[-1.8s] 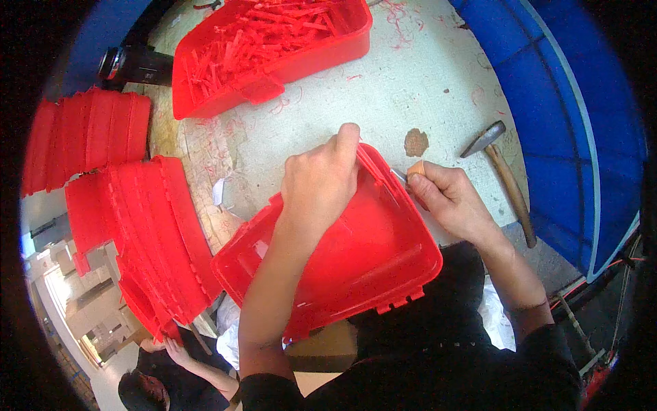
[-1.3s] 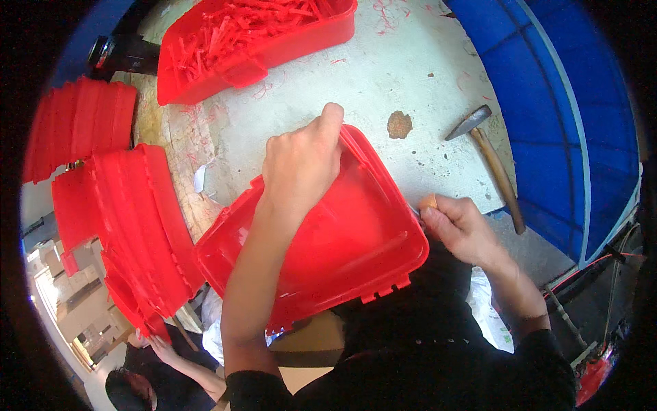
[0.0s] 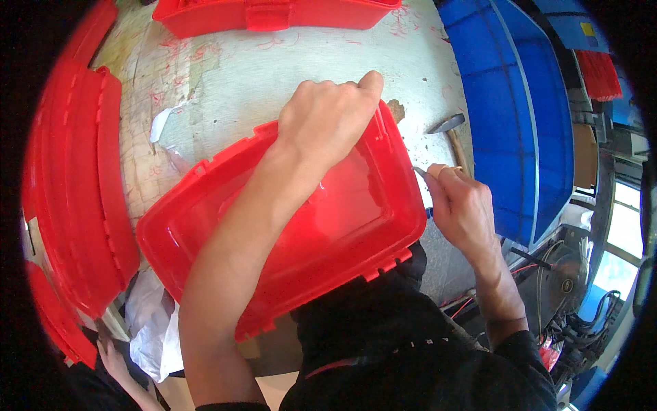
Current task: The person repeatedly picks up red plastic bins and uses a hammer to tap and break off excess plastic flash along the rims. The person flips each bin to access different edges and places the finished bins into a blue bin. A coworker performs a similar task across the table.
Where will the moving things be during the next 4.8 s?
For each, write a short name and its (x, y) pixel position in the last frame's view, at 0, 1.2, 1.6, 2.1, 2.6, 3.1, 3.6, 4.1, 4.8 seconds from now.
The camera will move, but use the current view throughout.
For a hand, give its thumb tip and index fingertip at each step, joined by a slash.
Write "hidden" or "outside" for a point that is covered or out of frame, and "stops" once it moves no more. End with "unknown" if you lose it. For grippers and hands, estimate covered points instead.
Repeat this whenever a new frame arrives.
red plastic toolbox lid: (293, 218) (257, 173) (264, 136) (269, 164) (270, 162) (284, 162) (290, 161) (281, 148) (281, 139)
yellow-handled trimming knife: (424, 175) (446, 204) (457, 131) (434, 118) (440, 197) (441, 120) (443, 179) (442, 161) (439, 164)
left hand: (346, 104)/(354, 92) (143, 182)/(114, 172) (329, 75)/(302, 50) (324, 86)/(294, 79) (324, 86)/(298, 79) (331, 85)/(307, 77) (332, 81)/(312, 69) (330, 85)/(305, 73) (373, 193)/(413, 133)
right hand: (430, 178)/(433, 179) (436, 200)/(424, 197) (435, 135)/(419, 149) (415, 125)/(400, 145) (423, 206)/(416, 218) (436, 129)/(432, 129) (444, 186)/(442, 190) (418, 166)/(427, 155) (446, 141)/(444, 117)

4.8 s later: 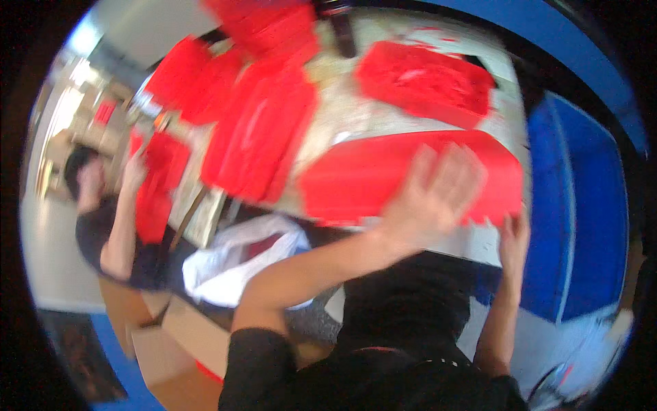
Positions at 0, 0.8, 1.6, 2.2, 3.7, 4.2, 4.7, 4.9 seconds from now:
red plastic toolbox lid: (406, 180) (412, 197) (410, 191) (417, 210) (411, 257) (419, 279) (396, 212) (394, 221)
yellow-handled trimming knife: (488, 212) (485, 214) (485, 214) (485, 214) (485, 214) (499, 218) (502, 237) (464, 251)
red plastic carry handle: hidden hidden (452, 146) (406, 191) (417, 238) (412, 228) (407, 216) (401, 224)
left hand: (443, 205)/(465, 174) (297, 253)/(297, 252) (344, 147)/(338, 139) (364, 149)/(367, 150) (420, 181)/(419, 180) (411, 274)/(416, 269) (357, 251)/(358, 222) (368, 263)/(364, 238)
right hand: (505, 215)/(508, 198) (449, 289)/(443, 282) (450, 168)/(445, 156) (412, 200)/(415, 189) (420, 249)/(428, 235) (503, 229)/(506, 221) (502, 244)/(500, 230) (460, 263)/(460, 258)

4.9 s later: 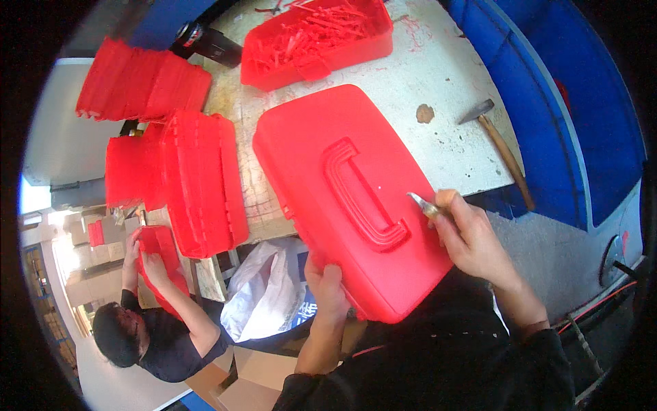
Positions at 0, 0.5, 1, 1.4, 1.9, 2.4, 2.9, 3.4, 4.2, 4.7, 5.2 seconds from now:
red plastic toolbox lid: (351, 200) (356, 207) (353, 210) (352, 213) (331, 195) (162, 225) (214, 199) (167, 192) stops
yellow-handled trimming knife: (428, 209) (416, 198) (431, 230) (417, 211) (452, 190) (436, 114) stops
red plastic toolbox lid: (562, 95) (562, 95) (562, 95) (562, 95) (562, 95) (562, 95) (562, 95) (546, 123) hidden (347, 190) (388, 168)
red plastic carry handle: (354, 203) (402, 215) (398, 216) (397, 216) (308, 219) (182, 221) (238, 213) hidden hidden hidden hidden
left hand: (336, 263)/(327, 236) (391, 299)/(364, 257) (390, 297)/(365, 262) (389, 303)/(362, 262) (367, 305)/(336, 266) (190, 334)/(162, 271) (214, 320)/(188, 259) (177, 213)/(160, 206) (246, 151)/(227, 116) (277, 219)/(251, 203) (315, 184)/(292, 161)
right hand: (435, 218)/(433, 212) (428, 205)/(428, 204) (434, 233)/(437, 233) (425, 216)/(428, 217) (447, 197)/(447, 191) (295, 217)/(311, 189) (452, 93)/(462, 98) (550, 93)/(545, 76) unknown

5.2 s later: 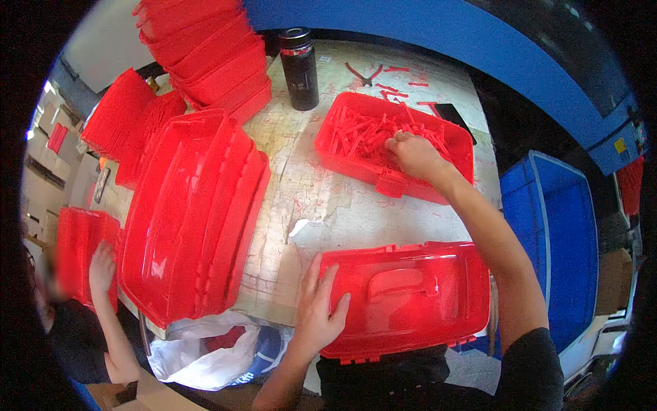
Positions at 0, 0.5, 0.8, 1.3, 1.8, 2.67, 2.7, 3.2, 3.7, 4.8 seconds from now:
red plastic toolbox lid: (402, 300) (405, 297) (405, 297) (399, 292) (391, 332) (388, 337) (388, 337) (389, 334) (391, 334) (397, 333)
small red plastic strip: hidden (399, 297) (415, 319) (507, 312) hidden hidden hidden hidden hidden hidden
left hand: (341, 294)/(332, 265) (401, 294)/(409, 267) (417, 326)/(421, 302) (470, 267)/(488, 266) (400, 262)/(401, 247) (401, 268)/(388, 251) (400, 267)/(387, 251) (396, 260)/(387, 249) (397, 258)/(391, 249) (403, 253)/(395, 244)
right hand: (397, 157)/(392, 147) (430, 291)/(425, 287) (414, 340)/(415, 326) (510, 315)/(501, 311) (444, 290)/(447, 283) (414, 272)/(425, 273) (415, 271)/(426, 273) (412, 265)/(409, 276) (422, 267)/(427, 268) (425, 261)/(428, 260)

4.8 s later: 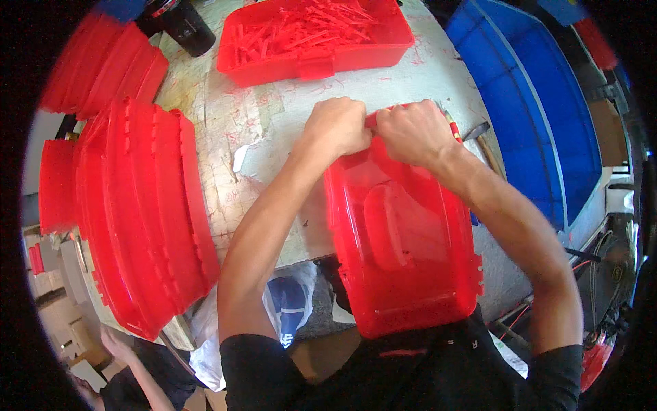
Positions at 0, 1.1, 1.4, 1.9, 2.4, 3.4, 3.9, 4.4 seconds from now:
red plastic toolbox lid: (402, 226) (402, 222) (406, 227) (404, 227) (371, 228) (371, 177) (381, 180) (381, 180)
left hand: (364, 133)/(352, 128) (362, 135)/(351, 129) (368, 135)/(359, 129) (364, 133)/(357, 127) (324, 140)/(306, 150) (298, 248)/(292, 239) (348, 42)/(339, 34) (399, 60)/(402, 59)
right hand: (393, 133)/(397, 130) (386, 133)/(396, 136) (399, 136)/(404, 135) (386, 128)/(399, 134) (343, 23)/(343, 21) (349, 15)/(359, 21) outside/(369, 0) (420, 45)/(405, 30)

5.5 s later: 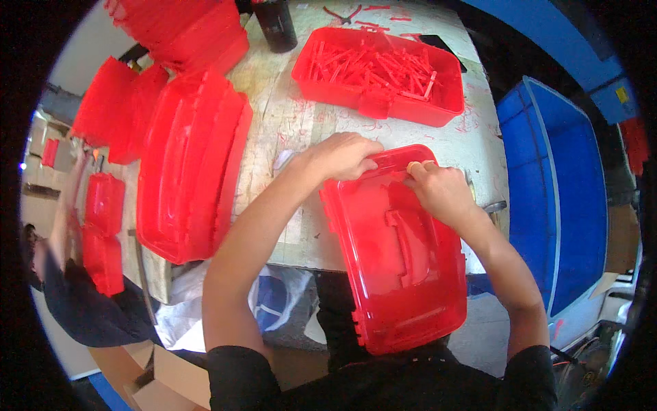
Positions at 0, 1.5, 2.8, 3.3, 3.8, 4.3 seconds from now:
red plastic toolbox lid: (398, 249) (394, 251) (402, 258) (401, 265) (404, 255) (401, 258)
left hand: (372, 166)/(375, 157) (390, 181)/(375, 173) (396, 180)/(389, 174) stops
right hand: (411, 179)/(415, 173) (414, 184)/(416, 175) (425, 180)/(428, 183) stops

